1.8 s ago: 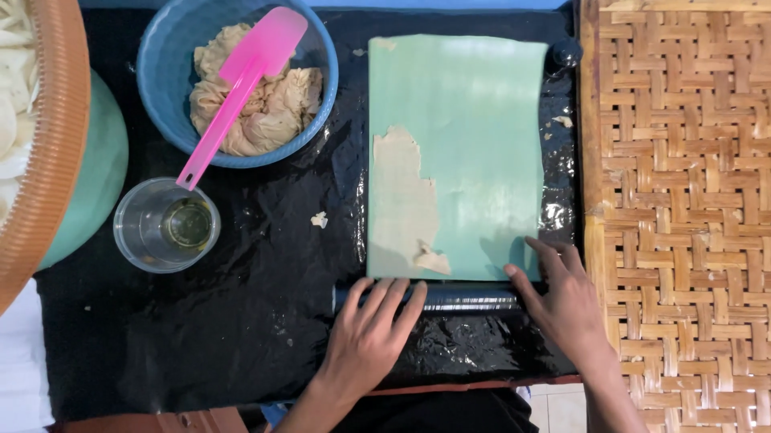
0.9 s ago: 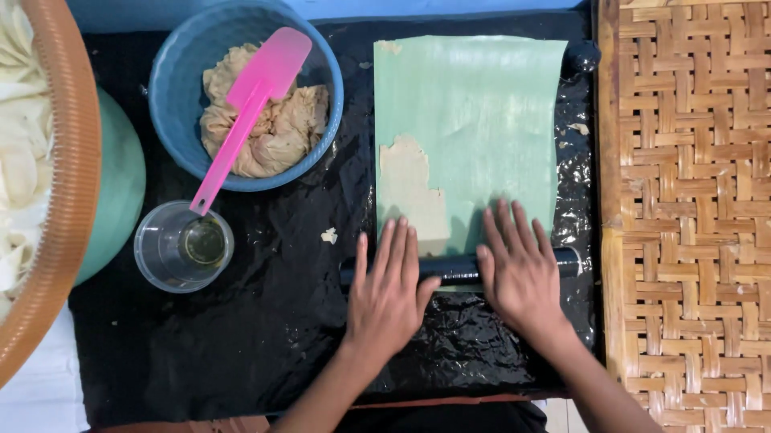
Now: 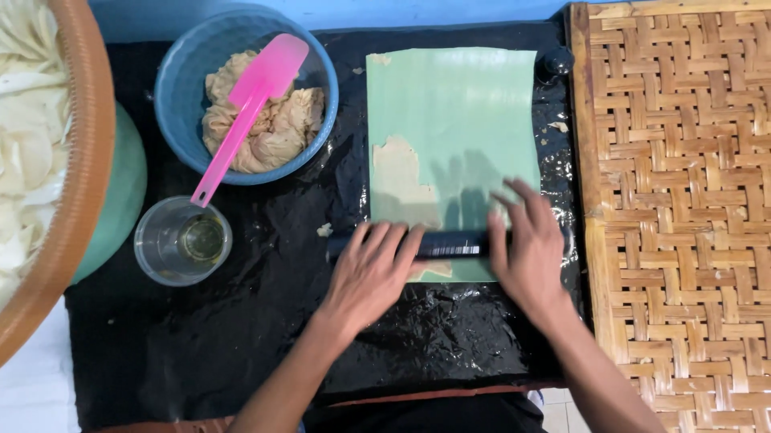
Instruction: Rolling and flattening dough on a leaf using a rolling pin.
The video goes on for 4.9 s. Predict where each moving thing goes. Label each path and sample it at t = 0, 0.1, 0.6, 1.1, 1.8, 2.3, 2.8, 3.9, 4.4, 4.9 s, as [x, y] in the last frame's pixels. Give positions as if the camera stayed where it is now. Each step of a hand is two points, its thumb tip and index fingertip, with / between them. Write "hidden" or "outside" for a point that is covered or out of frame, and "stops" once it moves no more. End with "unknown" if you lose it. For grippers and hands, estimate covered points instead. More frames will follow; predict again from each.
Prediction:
black rolling pin: [443, 245] [445, 268] [441, 277] [441, 275] [444, 268] [443, 204] [444, 239] [450, 265] [446, 243] [445, 219]
left hand: [422, 262]/[414, 228] [421, 286]/[412, 250] [424, 298]/[405, 252] [422, 298]/[406, 254] [421, 283]/[403, 239] [415, 144]/[382, 103] [417, 221]/[389, 179] [426, 286]/[404, 243] [434, 241]/[404, 196] [430, 196]/[406, 149]
right hand: [497, 210]/[500, 195] [486, 246]/[493, 223] [481, 271]/[497, 231] [474, 275]/[496, 234] [480, 268]/[494, 226] [490, 134]/[502, 107] [485, 211]/[500, 171] [483, 272]/[510, 233] [474, 231]/[493, 189] [453, 213]/[470, 168]

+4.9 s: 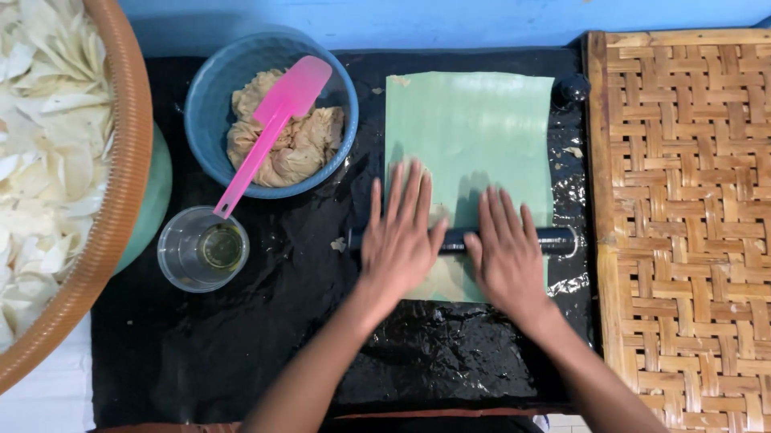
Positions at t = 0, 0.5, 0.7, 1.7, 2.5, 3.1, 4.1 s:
black rolling pin: [460, 241] [459, 190] [455, 189] [442, 206] stops
pink spatula: [273, 126] [273, 126] [273, 126] [266, 111] [272, 158] [284, 151] [270, 113]
blue plastic bowl with dough: [271, 114] [271, 114] [271, 114] [267, 110] [264, 126] [265, 125] [272, 136]
left hand: [445, 218]/[423, 172] [440, 121]/[426, 105] [430, 187]/[419, 170] [261, 131]/[255, 105] [292, 154]/[289, 162] [314, 138]/[307, 142] [299, 117]/[294, 109]
right hand: [468, 235]/[486, 192] [472, 122]/[498, 90] [465, 120]/[491, 91] [349, 108]/[349, 96] [336, 163]/[350, 118] [339, 164]/[351, 124] [326, 185]/[346, 132]

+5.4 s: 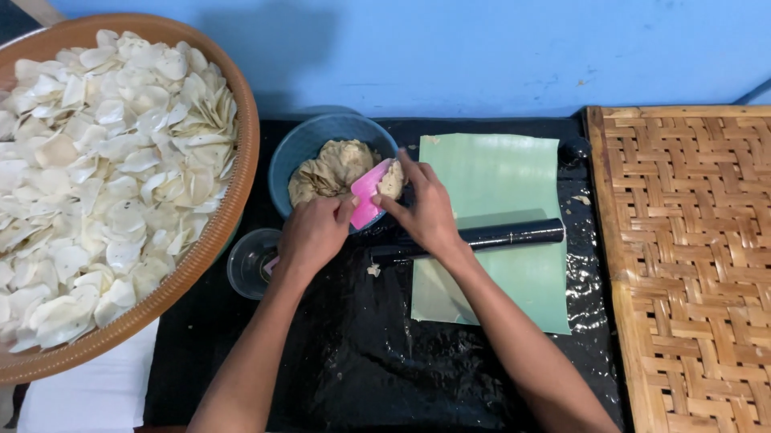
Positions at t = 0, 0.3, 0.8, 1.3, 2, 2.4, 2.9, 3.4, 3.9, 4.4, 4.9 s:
black rolling pin: [467, 241] [467, 241] [470, 235] [470, 235] [468, 233] [469, 235] [482, 292] [485, 307] [479, 283] [480, 279] [475, 312]
pink spatula: [337, 219] [345, 201] [348, 190] stops
small lump of dough: [390, 182] [447, 171] [489, 271] [494, 282] [485, 283] [482, 286] [493, 276] stops
left hand: [354, 198]/[347, 210] [349, 194]/[340, 201] [426, 243]/[424, 230] [436, 258]/[432, 226] [437, 258]/[431, 225] [431, 263]/[429, 229] [439, 312]/[446, 277] [448, 322]/[461, 288] [469, 256]/[449, 221] [471, 302]/[466, 263] [473, 326]/[460, 288]
right hand: [377, 199]/[403, 147] [435, 179]/[452, 143] [490, 290]/[496, 271] [509, 309]/[498, 287] [492, 315]/[497, 301] [485, 316]/[489, 291] [517, 328]/[521, 312] [523, 299]/[531, 264] [512, 243]/[521, 215] [529, 246]/[530, 234] [522, 297]/[531, 263]

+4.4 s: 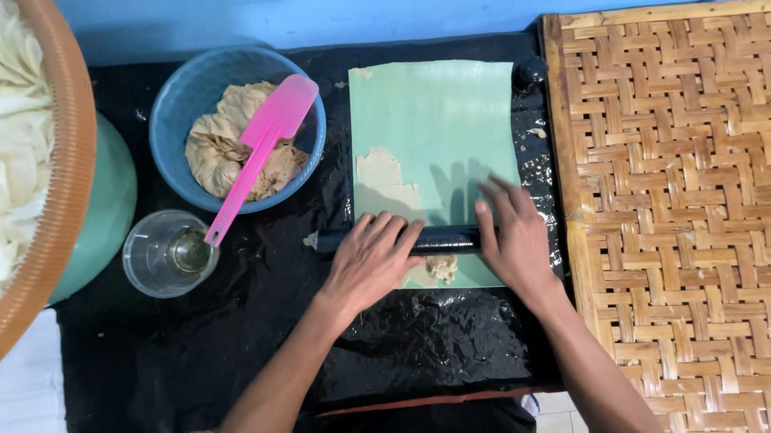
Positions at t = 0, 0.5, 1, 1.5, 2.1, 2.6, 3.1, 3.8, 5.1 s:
black rolling pin: [431, 239] [429, 276] [430, 260] [428, 255] [428, 281] [430, 276] [430, 239] [426, 242] [424, 255]
left hand: [422, 266]/[415, 225] [426, 294]/[410, 254] [431, 247]/[401, 201] [429, 253]/[404, 211] [404, 297]/[409, 259] [407, 295]/[414, 265] [428, 220]/[404, 179] [429, 226]/[403, 183] [417, 273]/[408, 242]
right hand: [482, 203]/[484, 185] [476, 258]/[485, 219] [470, 221]/[484, 179] [468, 225]/[484, 188] [464, 287]/[487, 245] [464, 285]/[480, 246] [463, 206]/[471, 169] [455, 227]/[465, 189] [462, 253]/[470, 226]

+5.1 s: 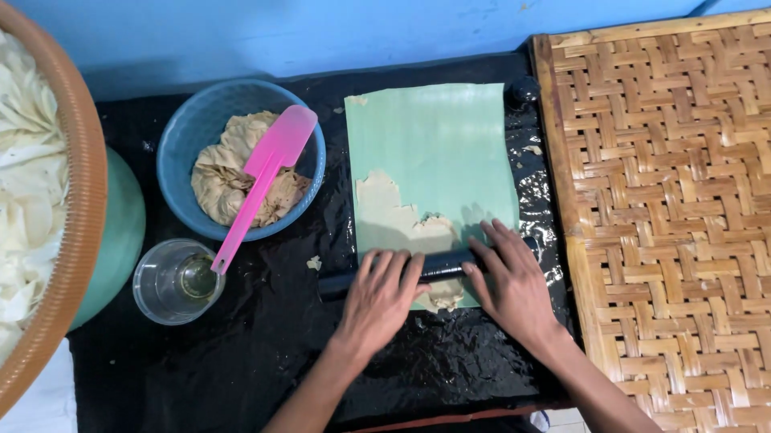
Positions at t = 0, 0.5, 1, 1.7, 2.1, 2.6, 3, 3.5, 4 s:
black rolling pin: [430, 267] [432, 234] [426, 258] [426, 221] [419, 246] [428, 231] [427, 198] [426, 215] [427, 239]
left hand: [424, 285]/[414, 255] [433, 214]/[408, 174] [406, 279]/[412, 247] [421, 191]/[402, 156] [424, 260]/[403, 213] [425, 221]/[402, 185] [425, 154]/[394, 110] [421, 222]/[411, 197] [404, 264]/[415, 237]
right hand: [468, 265]/[475, 238] [464, 204]/[471, 167] [460, 262]/[476, 217] [450, 172]/[462, 136] [448, 237]/[465, 192] [463, 216]/[470, 179] [463, 141]/[471, 110] [470, 169]/[475, 150] [444, 205]/[437, 189]

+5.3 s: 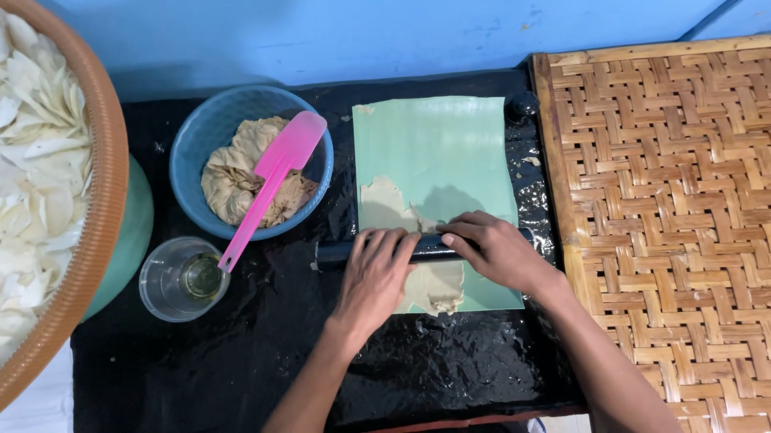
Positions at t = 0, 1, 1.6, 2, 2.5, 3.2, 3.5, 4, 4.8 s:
black rolling pin: [425, 247] [430, 251] [428, 242] [429, 228] [432, 251] [434, 198] [427, 192] [424, 230] [428, 226]
left hand: [411, 265]/[412, 234] [413, 272]/[414, 236] [434, 247]/[409, 205] [437, 213]/[409, 178] [439, 262]/[413, 217] [435, 141]/[406, 99] [429, 165]/[414, 151] [419, 247]/[413, 218] [427, 238]/[405, 195]
right hand: [445, 240]/[441, 230] [468, 262]/[479, 222] [459, 231]/[474, 189] [462, 200]/[473, 165] [455, 252]/[471, 209] [459, 148]/[469, 118] [464, 126]/[478, 100] [458, 217]/[466, 201] [448, 218]/[461, 179]

